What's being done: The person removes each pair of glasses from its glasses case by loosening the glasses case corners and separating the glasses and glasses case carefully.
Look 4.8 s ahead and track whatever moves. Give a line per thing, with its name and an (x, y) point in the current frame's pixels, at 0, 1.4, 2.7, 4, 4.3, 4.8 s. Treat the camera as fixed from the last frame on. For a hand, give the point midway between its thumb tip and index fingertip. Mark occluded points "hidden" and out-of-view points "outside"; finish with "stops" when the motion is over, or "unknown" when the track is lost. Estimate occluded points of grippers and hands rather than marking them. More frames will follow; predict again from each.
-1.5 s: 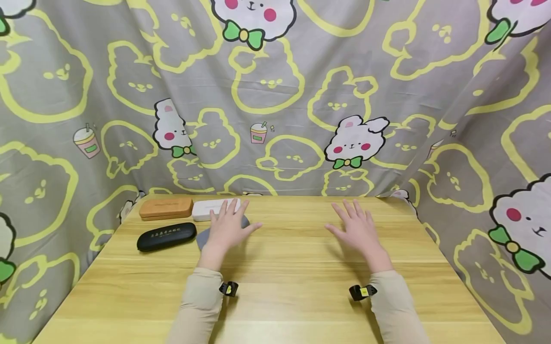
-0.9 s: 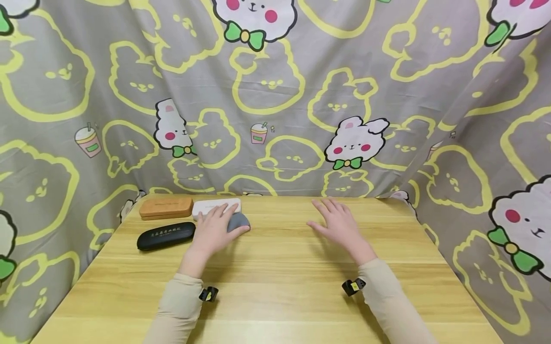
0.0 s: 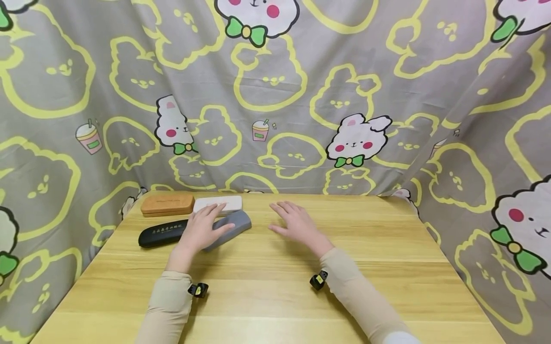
gray glasses case: (226, 229) (228, 228) (229, 227) (243, 226) (250, 224) (262, 223)
left hand: (228, 215) (225, 228) (221, 231) (236, 229) (242, 228) (254, 225)
right hand: (269, 216) (245, 222) (239, 225) (252, 221) (259, 221) (271, 220)

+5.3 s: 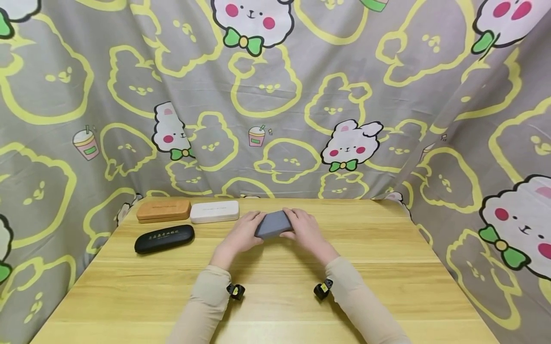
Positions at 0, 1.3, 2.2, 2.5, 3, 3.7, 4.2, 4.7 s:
gray glasses case: (273, 225) (312, 228) (342, 235) (350, 239) (364, 241) (379, 242) (388, 245) (391, 250)
left hand: (265, 228) (304, 230) (333, 237) (341, 241) (354, 243) (370, 243) (378, 247) (383, 253)
right hand: (282, 222) (322, 228) (351, 236) (361, 241) (375, 243) (390, 244) (398, 248) (401, 252)

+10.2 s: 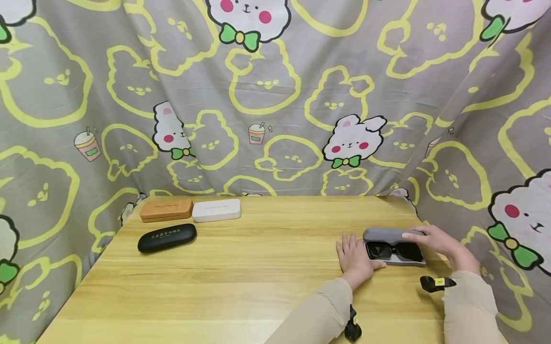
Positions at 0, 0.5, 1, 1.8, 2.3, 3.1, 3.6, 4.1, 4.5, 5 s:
right hand: (407, 235) (406, 230) (408, 228) (409, 239) (400, 245) (397, 250) (397, 251) (399, 251) (401, 249) (405, 246)

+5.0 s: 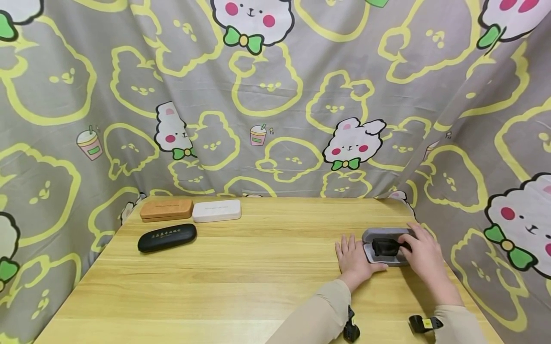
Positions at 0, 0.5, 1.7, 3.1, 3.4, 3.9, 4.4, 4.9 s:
black sunglasses: (399, 247) (402, 246) (409, 253) (406, 275) stops
right hand: (404, 247) (407, 246) (415, 253) (409, 277) (408, 278) (407, 278) (407, 277) (409, 270)

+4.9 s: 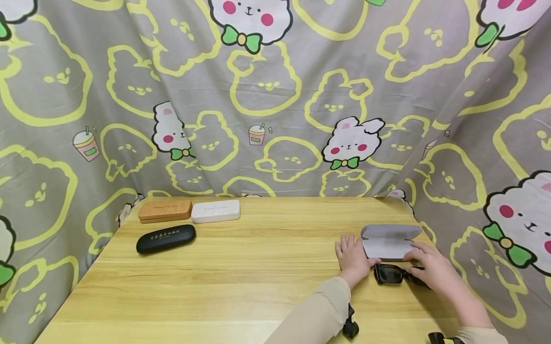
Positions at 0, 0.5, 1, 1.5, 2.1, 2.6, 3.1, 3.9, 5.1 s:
right hand: (408, 268) (409, 254) (408, 245) (403, 233) (404, 228) (402, 226) (402, 225) (400, 227) (402, 235)

